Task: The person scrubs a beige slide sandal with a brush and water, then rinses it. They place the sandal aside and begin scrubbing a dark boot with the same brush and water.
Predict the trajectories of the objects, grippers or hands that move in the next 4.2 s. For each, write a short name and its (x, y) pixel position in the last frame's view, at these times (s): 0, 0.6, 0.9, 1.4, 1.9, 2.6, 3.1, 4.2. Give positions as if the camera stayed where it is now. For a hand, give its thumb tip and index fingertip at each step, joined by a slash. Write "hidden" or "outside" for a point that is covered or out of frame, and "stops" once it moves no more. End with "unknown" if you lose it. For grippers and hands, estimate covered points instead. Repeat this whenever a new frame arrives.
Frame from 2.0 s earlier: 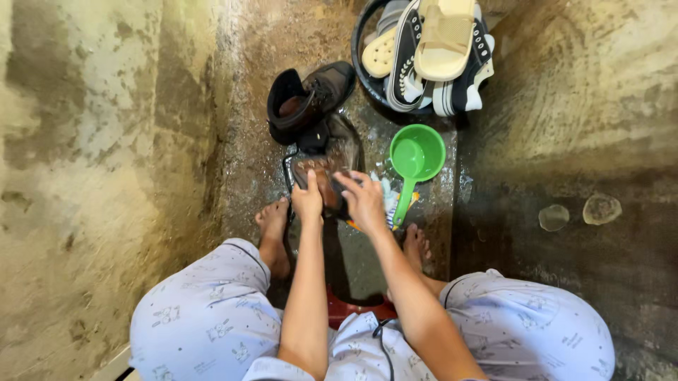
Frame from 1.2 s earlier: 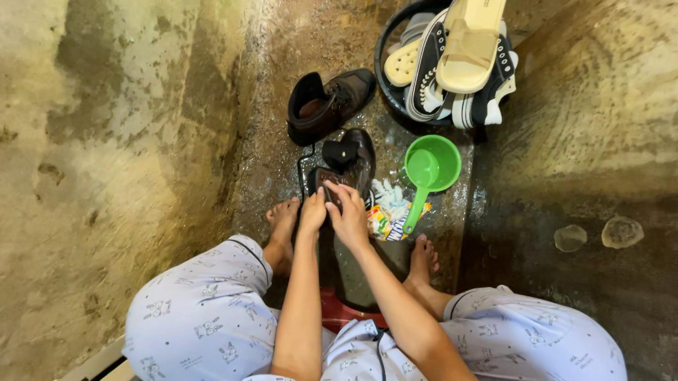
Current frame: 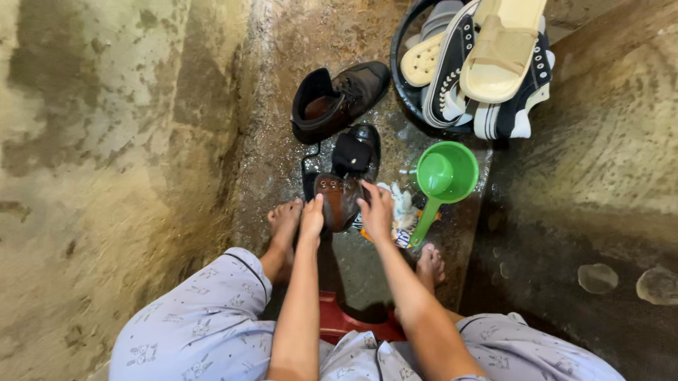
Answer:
dark brown leather boot with loose lace: (347, 177) (347, 176) (346, 174) (346, 174) (347, 171) (348, 170) (357, 166) (342, 193)
small scrub brush: (363, 193) (379, 176) (396, 175) stops
white and pale blue cloth: (402, 203) (398, 202) (396, 201) (361, 191) (374, 181) (354, 182) (361, 202) (372, 191)
left hand: (319, 196)/(327, 197) (325, 193)/(326, 198) (322, 190)/(315, 190) (321, 194)/(317, 195) (326, 188)/(316, 186) (330, 186)/(318, 185) (336, 177)/(331, 181) (329, 172)/(330, 172)
right hand: (357, 202)/(359, 180) (381, 191)/(391, 176) (397, 207)/(400, 198) (359, 207)/(353, 193) (376, 186)/(375, 174) (350, 186)/(350, 181) (347, 215)/(358, 187) (372, 196)/(358, 180)

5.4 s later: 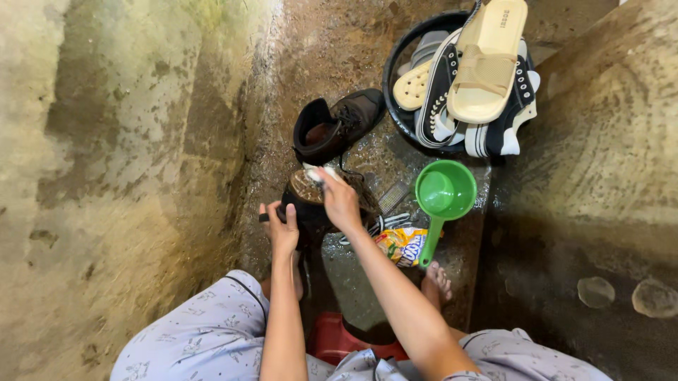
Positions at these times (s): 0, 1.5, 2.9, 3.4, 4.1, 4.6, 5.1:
dark brown leather boot with loose lace: (320, 203) (340, 209) (346, 207) (345, 201) (327, 208) (334, 199) (331, 198)
white and pale blue cloth: (322, 174) (362, 189) (323, 210) (315, 210) (374, 191) (380, 190) (366, 186)
left hand: (292, 204)/(280, 201) (315, 215)/(304, 221) (306, 206)/(301, 208) (301, 211)/(293, 202) (308, 214)/(292, 215) (317, 202)/(297, 199) (325, 206)/(305, 188)
right hand: (329, 184)/(322, 169) (374, 207)/(355, 177) (325, 223)/(313, 202) (325, 234)/(305, 215) (384, 209)/(371, 186) (387, 206)/(380, 181) (367, 198)/(360, 170)

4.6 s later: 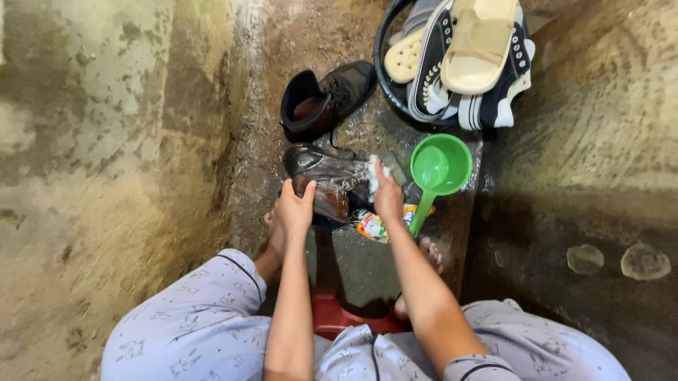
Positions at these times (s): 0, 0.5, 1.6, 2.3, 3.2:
dark brown leather boot with loose lace: (331, 182) (327, 179) (303, 181) (315, 189) (329, 173)
white and pale blue cloth: (376, 174) (362, 167) (307, 192) (336, 189) (364, 212)
left hand: (313, 184)/(293, 183) (320, 187)/(301, 170) (301, 187)/(276, 170) (305, 189)/(288, 166) (317, 175)/(295, 151)
right hand: (384, 189)/(377, 164) (363, 179)/(355, 151) (317, 196)/(303, 170) (343, 196)/(335, 171) (384, 181)/(385, 164)

